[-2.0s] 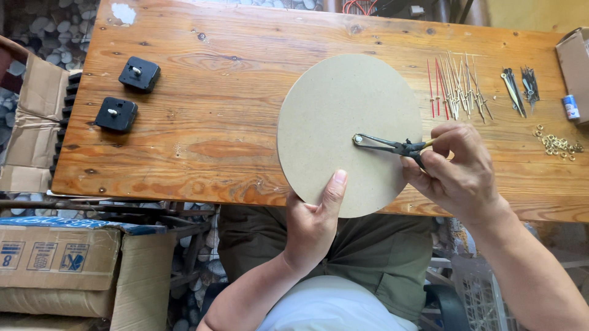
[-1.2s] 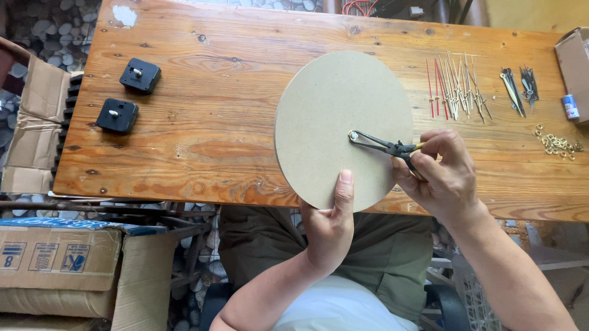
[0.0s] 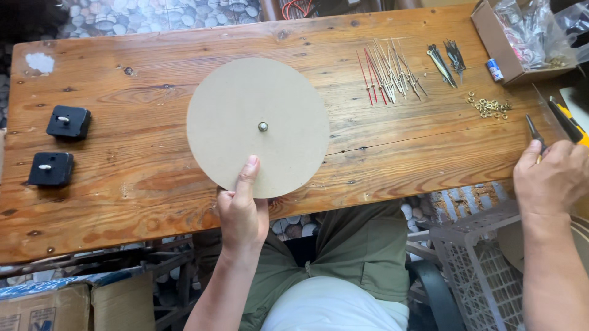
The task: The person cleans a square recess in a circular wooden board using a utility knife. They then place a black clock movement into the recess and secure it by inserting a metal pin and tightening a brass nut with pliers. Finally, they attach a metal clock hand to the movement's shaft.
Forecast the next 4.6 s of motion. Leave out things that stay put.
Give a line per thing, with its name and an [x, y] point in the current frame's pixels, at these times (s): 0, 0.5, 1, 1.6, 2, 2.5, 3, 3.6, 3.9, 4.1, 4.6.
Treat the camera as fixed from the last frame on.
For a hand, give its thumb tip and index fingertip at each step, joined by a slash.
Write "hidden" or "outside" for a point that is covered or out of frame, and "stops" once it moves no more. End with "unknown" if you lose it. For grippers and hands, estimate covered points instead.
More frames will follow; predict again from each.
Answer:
round wooden clock board with center shaft: [259, 128] [266, 136] [265, 139] [273, 126] [285, 125] [286, 130] [287, 126] [285, 125] [283, 127] [283, 128] [289, 126]
left hand: [252, 161]/[247, 146] [252, 161]/[252, 145] [246, 150]/[250, 145] [257, 138]/[257, 137] [239, 132]/[236, 129] [235, 132]/[239, 148] [237, 127]/[240, 140] [240, 120]/[258, 115] [237, 118]/[259, 117] [228, 114]/[258, 114] [231, 112]/[252, 113]

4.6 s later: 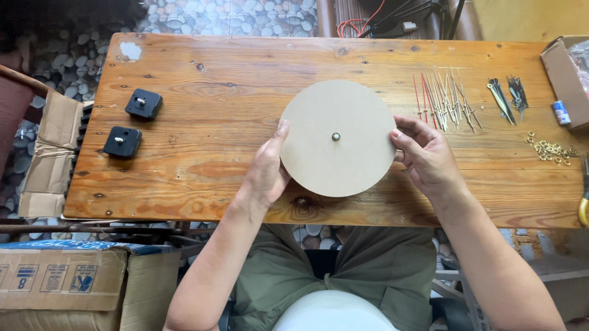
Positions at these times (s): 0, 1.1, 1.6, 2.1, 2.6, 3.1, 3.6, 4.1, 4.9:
black leaf-shaped clock hand: hidden hidden hidden hidden hidden hidden hidden [514, 95] [500, 81]
left hand: [287, 117]/[304, 120] [304, 138]/[292, 136] [305, 138]/[293, 138] [289, 118]/[287, 131] [282, 117]/[280, 141] [291, 125]/[281, 137] [292, 127]/[281, 138] [293, 128]/[282, 139] [287, 116]/[272, 141]
right hand: [395, 133]/[393, 119] [389, 137]/[389, 126] [388, 134]/[388, 125] [409, 122]/[405, 126] [412, 124]/[406, 122] [522, 94]/[524, 97] [519, 100]/[526, 103] [519, 103]/[524, 108] [503, 92]/[512, 92]

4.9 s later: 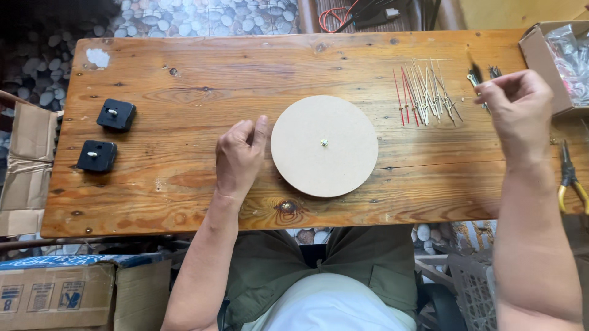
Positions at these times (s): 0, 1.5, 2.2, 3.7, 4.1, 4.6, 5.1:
black leaf-shaped clock hand: [476, 73] [328, 147] [330, 150] [340, 162] [357, 177] [349, 166] [347, 161]
left hand: [262, 120]/[249, 146] [315, 147]/[321, 140] [315, 153]/[320, 151] [322, 143]/[324, 151] [340, 157]/[340, 159] [332, 156]/[327, 165] [329, 155]/[331, 158]
right hand: [478, 83]/[487, 84] [346, 146]/[341, 144] [343, 148]/[344, 144] [338, 151]/[341, 157] [347, 171]/[352, 175] [405, 150]/[398, 143] [339, 165]/[339, 153]

